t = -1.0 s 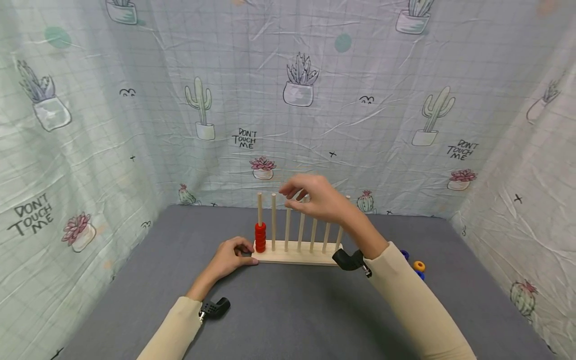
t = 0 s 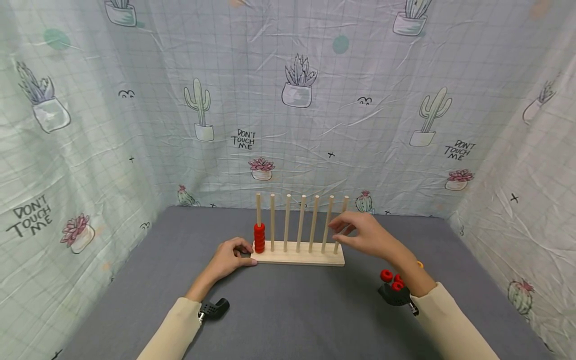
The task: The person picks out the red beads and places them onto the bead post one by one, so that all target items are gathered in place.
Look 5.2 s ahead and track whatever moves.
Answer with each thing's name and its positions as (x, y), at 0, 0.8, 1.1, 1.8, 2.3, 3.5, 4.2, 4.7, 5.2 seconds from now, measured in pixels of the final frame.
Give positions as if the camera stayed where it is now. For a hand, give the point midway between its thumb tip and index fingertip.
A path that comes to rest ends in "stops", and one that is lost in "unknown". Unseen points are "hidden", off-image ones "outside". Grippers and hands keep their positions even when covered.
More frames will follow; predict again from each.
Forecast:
red bead: (386, 275) (386, 275) (386, 275) (385, 276) (385, 274) (385, 269) (382, 264) (380, 262) (376, 259)
right hand: (330, 234) (371, 256) (376, 265) (380, 273) (380, 274) (382, 271) (379, 266) (376, 264) (372, 262)

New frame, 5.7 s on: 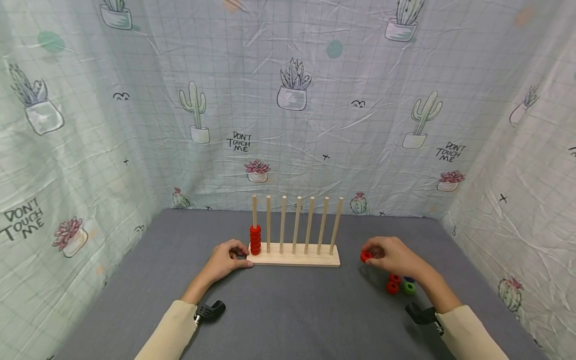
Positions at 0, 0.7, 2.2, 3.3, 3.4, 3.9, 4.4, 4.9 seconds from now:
red bead: (365, 256) (358, 253) (342, 250) (323, 245) (322, 244) (313, 239) (304, 237) (295, 231)
right hand: (362, 260) (355, 256) (340, 254) (319, 248) (317, 248) (309, 243) (298, 241) (292, 235)

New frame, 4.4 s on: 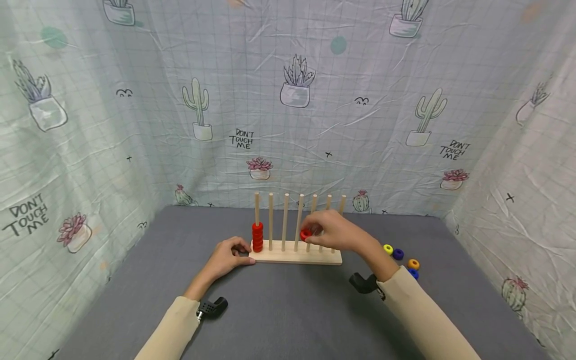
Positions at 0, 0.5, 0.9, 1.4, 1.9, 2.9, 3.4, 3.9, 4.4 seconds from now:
red bead: (306, 235) (298, 229) (288, 223) (275, 216) (269, 207) (257, 190) (257, 190) (257, 221) (257, 221)
right hand: (301, 239) (294, 233) (285, 227) (272, 219) (263, 210) (252, 190) (252, 191) (253, 192) (293, 205)

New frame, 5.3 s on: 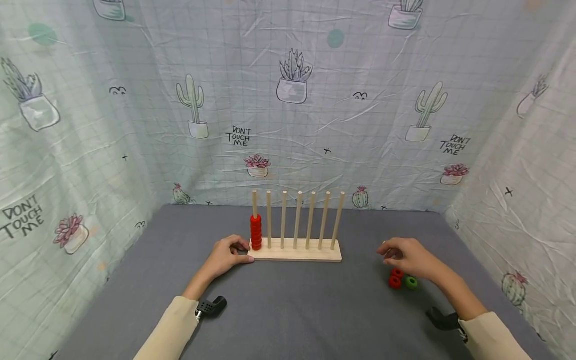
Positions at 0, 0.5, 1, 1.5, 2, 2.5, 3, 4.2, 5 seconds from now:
red bead: (397, 274) (397, 274) (396, 272) (389, 265) (373, 260) (355, 254) (337, 248) (279, 212) (255, 187)
right hand: (380, 260) (392, 273) (394, 277) (386, 269) (371, 262) (353, 256) (334, 250) (275, 215) (250, 188)

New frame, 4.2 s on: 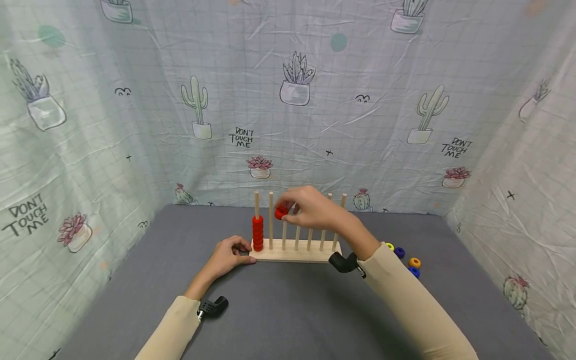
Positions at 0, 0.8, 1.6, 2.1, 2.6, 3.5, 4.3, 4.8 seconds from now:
red bead: (281, 213) (257, 188) (256, 206) (257, 214) stops
red bead: (395, 285) (395, 285) (395, 285) (395, 285) (395, 285) (395, 285) (394, 285) (380, 272)
right hand: (277, 215) (252, 188) (252, 191) (266, 202) (312, 233) (381, 276) (391, 288) (377, 275)

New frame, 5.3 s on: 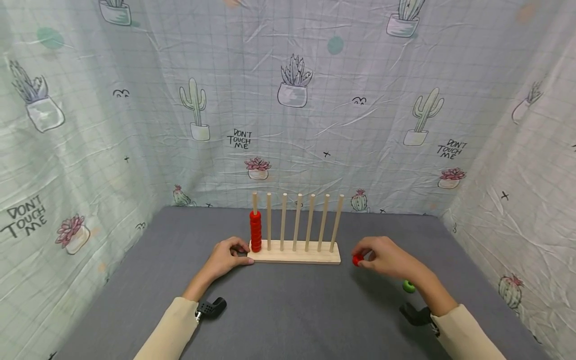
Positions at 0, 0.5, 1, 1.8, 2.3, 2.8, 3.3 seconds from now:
red bead: (358, 259) (337, 248) (314, 233) (278, 204) (261, 192) (255, 189) (255, 189)
right hand: (354, 262) (335, 251) (310, 236) (273, 206) (255, 193) (250, 191) (248, 191)

